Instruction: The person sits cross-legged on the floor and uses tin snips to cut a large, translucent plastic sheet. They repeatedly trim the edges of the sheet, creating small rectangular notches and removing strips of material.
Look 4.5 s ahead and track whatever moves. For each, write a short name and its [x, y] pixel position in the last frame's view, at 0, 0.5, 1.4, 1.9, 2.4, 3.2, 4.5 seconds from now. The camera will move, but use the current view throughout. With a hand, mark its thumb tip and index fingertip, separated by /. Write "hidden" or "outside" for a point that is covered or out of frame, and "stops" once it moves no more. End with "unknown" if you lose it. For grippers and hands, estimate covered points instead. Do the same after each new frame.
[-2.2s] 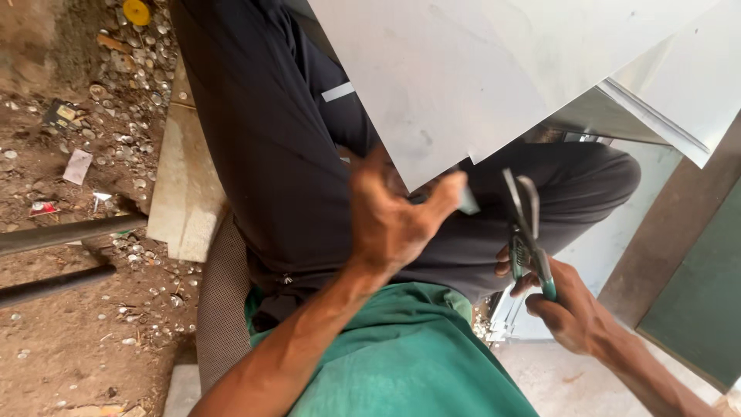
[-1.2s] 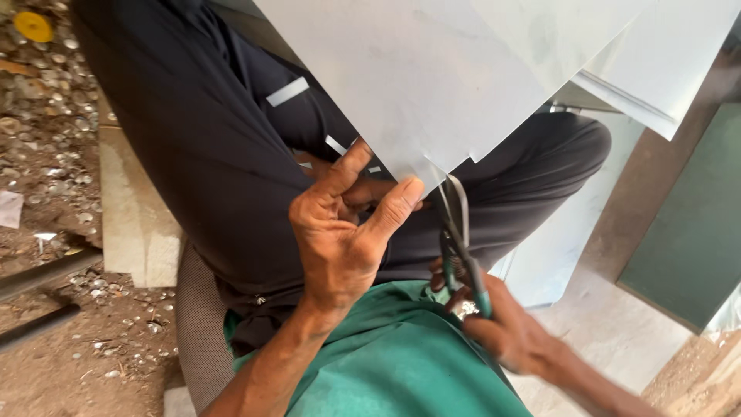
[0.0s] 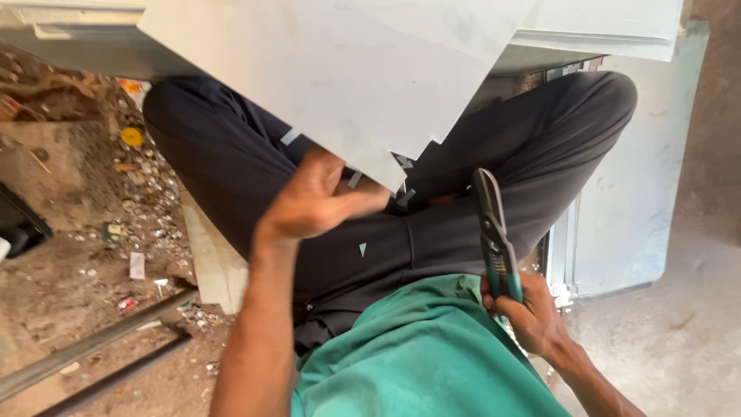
green-handled tin snips: [496, 240] [489, 244] [479, 244] [487, 249] [418, 253] [450, 242] [458, 216]
large grey sheet: [342, 64] [365, 90] [370, 94] [385, 109] [444, 107] outside hidden
large grey sheet: [602, 17] [602, 17] [602, 17] [602, 17] [602, 17] [602, 17] outside
left hand: [365, 175]/[379, 161] [451, 170]/[466, 166] [465, 172]/[470, 164] [342, 193]/[338, 183] [350, 219]/[333, 201] outside/[533, 30] [74, 97]/[52, 103]
right hand: [505, 310]/[489, 301] [485, 311]/[465, 271] [479, 302]/[467, 280] [492, 323]/[474, 302] [462, 327]/[438, 301] [457, 296]/[457, 285] [461, 276]/[446, 263]

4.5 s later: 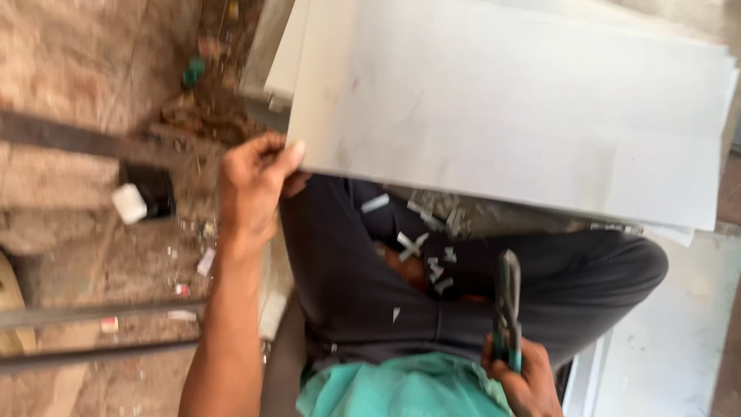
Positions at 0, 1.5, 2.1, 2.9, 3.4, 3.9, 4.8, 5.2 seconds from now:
green-handled tin snips: [508, 313] [502, 316] [514, 330] [532, 341] [537, 329] [541, 332] [492, 305] [556, 343]
large grey sheet: [504, 104] [433, 162] [481, 184] [439, 162] [510, 187] [499, 199] [451, 188] [472, 190]
left hand: [304, 142]/[287, 142] [472, 214]/[477, 241] [532, 259]/[537, 260] [529, 246]/[520, 242] [564, 268]/[563, 262] [567, 281]/[572, 271] [423, 257]/[399, 209] [486, 278]/[487, 255]
right hand: [501, 370]/[487, 354] [486, 382]/[477, 339] [495, 387]/[485, 342] [515, 390]/[504, 382] [504, 384]/[494, 349] [501, 386]/[492, 367] [535, 374]/[500, 340] outside/[553, 382]

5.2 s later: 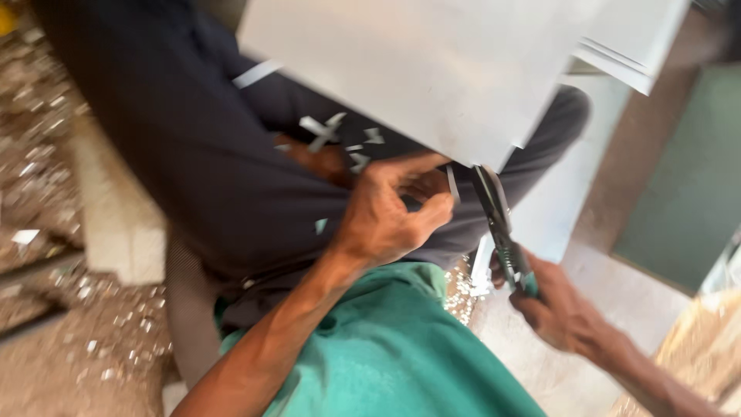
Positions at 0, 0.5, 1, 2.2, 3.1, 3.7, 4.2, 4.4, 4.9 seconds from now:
green-handled tin snips: [501, 232] [454, 236] [444, 221] [443, 213] [457, 175] [476, 218] [451, 204] [457, 209] [446, 205]
large grey sheet: [423, 58] [552, 94] [575, 96] outside outside outside [540, 47] [543, 57] [536, 74]
left hand: [454, 195]/[452, 161] [418, 155]/[420, 139] [432, 166]/[414, 147] [317, 92]/[316, 89] [322, 103]/[310, 100] [493, 90]/[496, 99] [426, 119]/[432, 107] [458, 118]/[461, 110] outside/[409, 36]
right hand: [522, 300]/[498, 269] [483, 321]/[446, 272] [473, 284]/[466, 284] [468, 262]/[455, 255] [517, 203]/[506, 206] [478, 266]/[473, 267] [463, 287]/[439, 260] [456, 283]/[441, 260] [454, 272]/[440, 265]

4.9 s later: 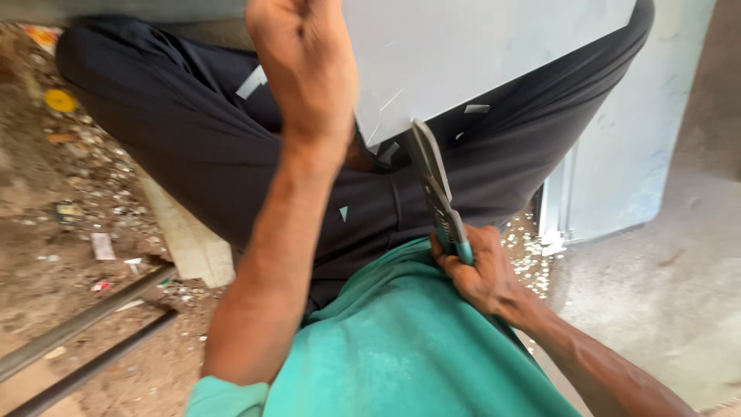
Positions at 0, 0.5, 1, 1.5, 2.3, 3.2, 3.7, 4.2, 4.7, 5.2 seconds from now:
green-handled tin snips: [440, 195] [505, 192] [500, 184] [474, 212] [460, 199] [522, 177] [515, 166] [495, 185] [474, 173] [471, 174]
large grey sheet: [469, 46] [421, 12] [410, 20] [384, 47] [374, 54] outside outside outside [346, 1] outside
left hand: outside/[315, 52] [534, 90]/[525, 86] [537, 88]/[531, 79] [359, 156]/[340, 123] [365, 167]/[325, 155] [403, 75]/[385, 57] [540, 105]/[533, 101] [513, 99]/[502, 93] [493, 104]/[478, 94] [502, 110]/[485, 98]
right hand: [457, 263]/[444, 257] [487, 272]/[467, 237] [483, 261]/[468, 248] [515, 289]/[464, 233] [494, 256]/[486, 242] [504, 254]/[490, 234] [495, 243]/[474, 202] [490, 261]/[466, 226] [478, 253]/[454, 196] [478, 251]/[460, 225]

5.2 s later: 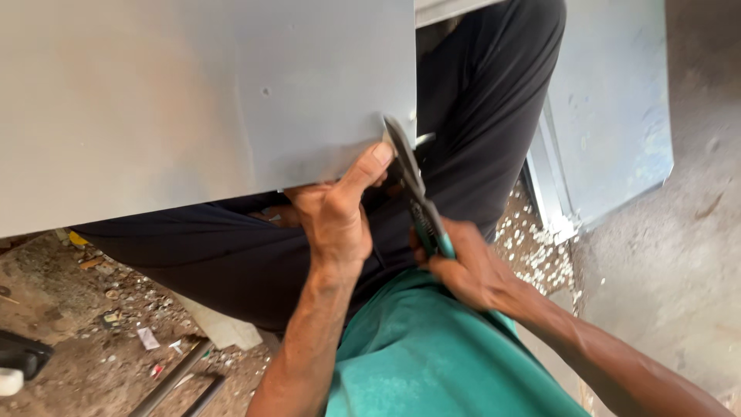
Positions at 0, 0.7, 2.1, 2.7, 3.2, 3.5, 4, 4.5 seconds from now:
green-handled tin snips: [418, 191] [465, 205] [415, 220] [418, 207] [444, 192] [398, 196] [365, 239] [345, 195]
large grey sheet: [203, 98] [169, 135] outside hidden hidden hidden hidden hidden
large grey sheet: hidden hidden hidden hidden hidden hidden [154, 97] [189, 94]
left hand: [384, 147]/[368, 139] [304, 230]/[286, 224] [90, 286]/[117, 241] outside unknown
right hand: [440, 268]/[421, 244] [504, 272]/[469, 239] [459, 253]/[455, 246] [448, 259]/[439, 253] [459, 243]/[450, 235] [436, 251]/[420, 241] [415, 309]/[382, 277] [408, 232]/[375, 203]

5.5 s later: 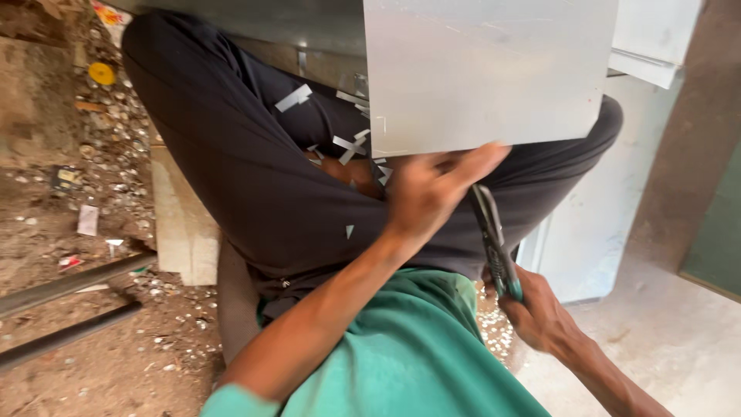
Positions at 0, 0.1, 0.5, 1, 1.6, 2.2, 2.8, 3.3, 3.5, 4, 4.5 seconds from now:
green-handled tin snips: [496, 246] [490, 244] [472, 216] [494, 227] [513, 227] [502, 269] [470, 216] [492, 240] [524, 232] [519, 222] [488, 234]
large grey sheet: [486, 70] [503, 71] [500, 103] [443, 73] [430, 63] [424, 74] [448, 76] [414, 81] [383, 53] [505, 41] [489, 16]
left hand: [487, 141]/[494, 149] [428, 154]/[438, 141] [411, 155]/[416, 148] [420, 81]/[411, 130] [550, 138]/[546, 136] [404, 141]/[396, 146] [405, 172]/[386, 124] [390, 162]/[376, 156] [416, 126]/[414, 114] [629, 127]/[624, 129] [520, 137]/[517, 135]
right hand: [507, 297]/[491, 282] [509, 306]/[480, 270] [494, 279]/[478, 261] [521, 288]/[494, 262] [496, 284]/[483, 266] [523, 328]/[489, 295] [500, 279]/[471, 255] [508, 294]/[494, 276] [524, 299]/[500, 263] [494, 281]/[484, 240] [510, 285]/[514, 272]

